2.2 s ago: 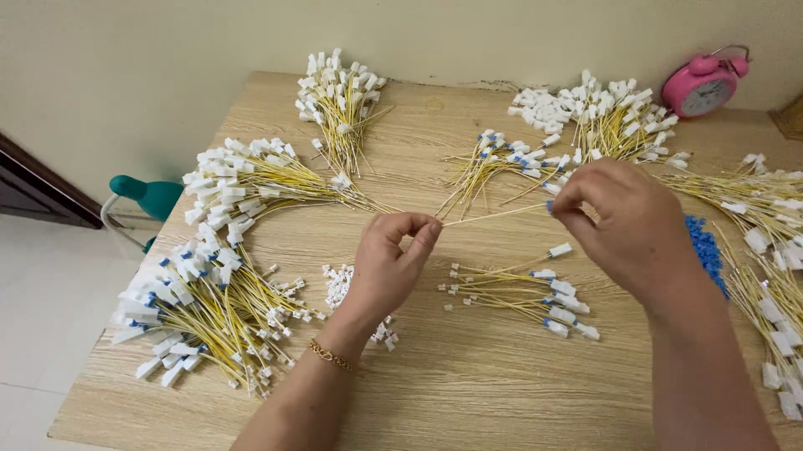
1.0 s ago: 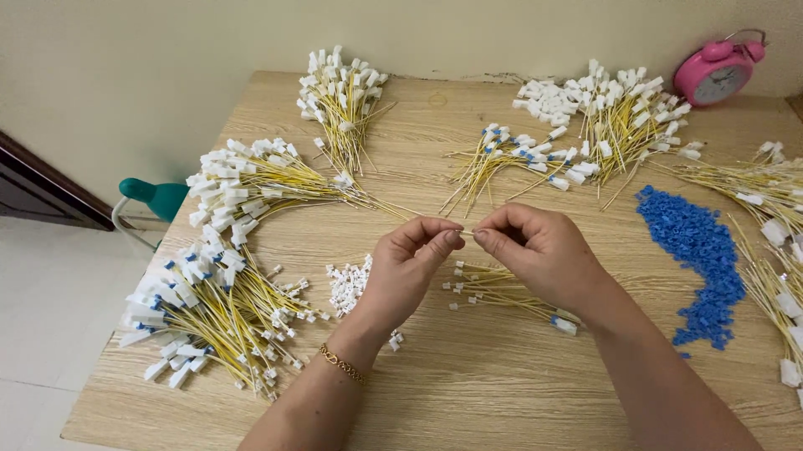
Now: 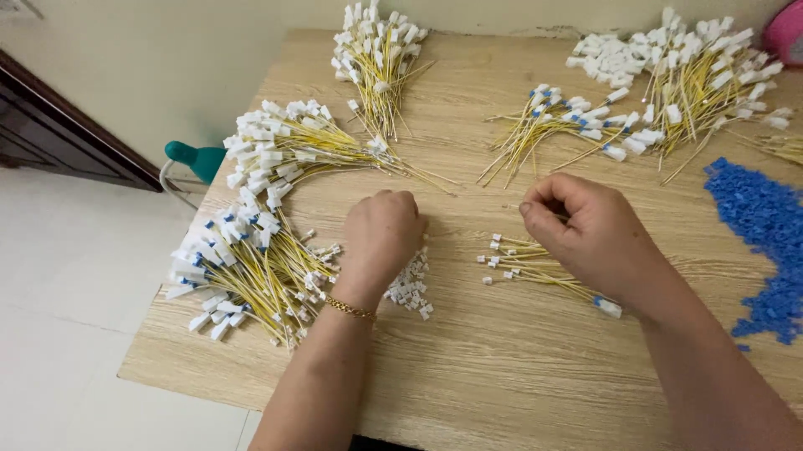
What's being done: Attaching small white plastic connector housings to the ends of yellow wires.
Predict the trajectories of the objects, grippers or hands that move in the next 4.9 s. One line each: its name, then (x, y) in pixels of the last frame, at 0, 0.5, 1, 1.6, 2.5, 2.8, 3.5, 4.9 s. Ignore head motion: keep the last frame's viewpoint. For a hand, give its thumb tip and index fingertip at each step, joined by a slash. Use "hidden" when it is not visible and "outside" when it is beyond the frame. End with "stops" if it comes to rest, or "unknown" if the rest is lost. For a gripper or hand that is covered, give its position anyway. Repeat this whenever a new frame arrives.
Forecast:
yellow wire with white and blue plug: (517, 208) (514, 211) (512, 211) (539, 218) (531, 220) (535, 223) (555, 252) hidden
yellow wire with white and blue plug: hidden hidden hidden hidden hidden hidden (585, 158) (551, 190)
left hand: (420, 217)/(405, 219) (474, 199)/(488, 187) (479, 203)/(489, 200) (482, 207)/(496, 202) (485, 210)/(496, 205) (485, 211)/(496, 205) (506, 237)/(507, 229) (490, 210)/(488, 211)
right hand: (526, 213)/(530, 219) (523, 216)/(527, 222) (521, 215)/(526, 220) (520, 220)/(529, 218) (509, 217)/(515, 219) (512, 218)/(517, 223) (608, 155)/(615, 147) (613, 194)/(609, 178)

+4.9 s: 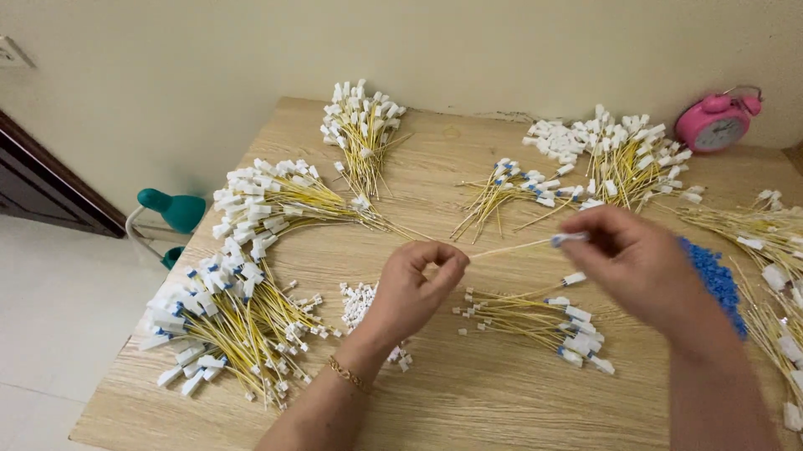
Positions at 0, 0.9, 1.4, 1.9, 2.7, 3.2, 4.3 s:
yellow wire with white and blue plug: (517, 247) (475, 264) (475, 259) (471, 266) (474, 268) stops
left hand: (465, 263)/(463, 264) (462, 265)/(468, 265) (458, 264)/(464, 259) (460, 263)/(462, 265) (458, 261)/(464, 267) (385, 248)/(377, 235) (449, 258)/(465, 259)
right hand: (569, 251)/(564, 237) (482, 270)/(481, 269) (485, 263)/(485, 265) (479, 272)/(478, 269) (482, 271)/(484, 275) (488, 270)/(492, 275) (487, 274)/(489, 275)

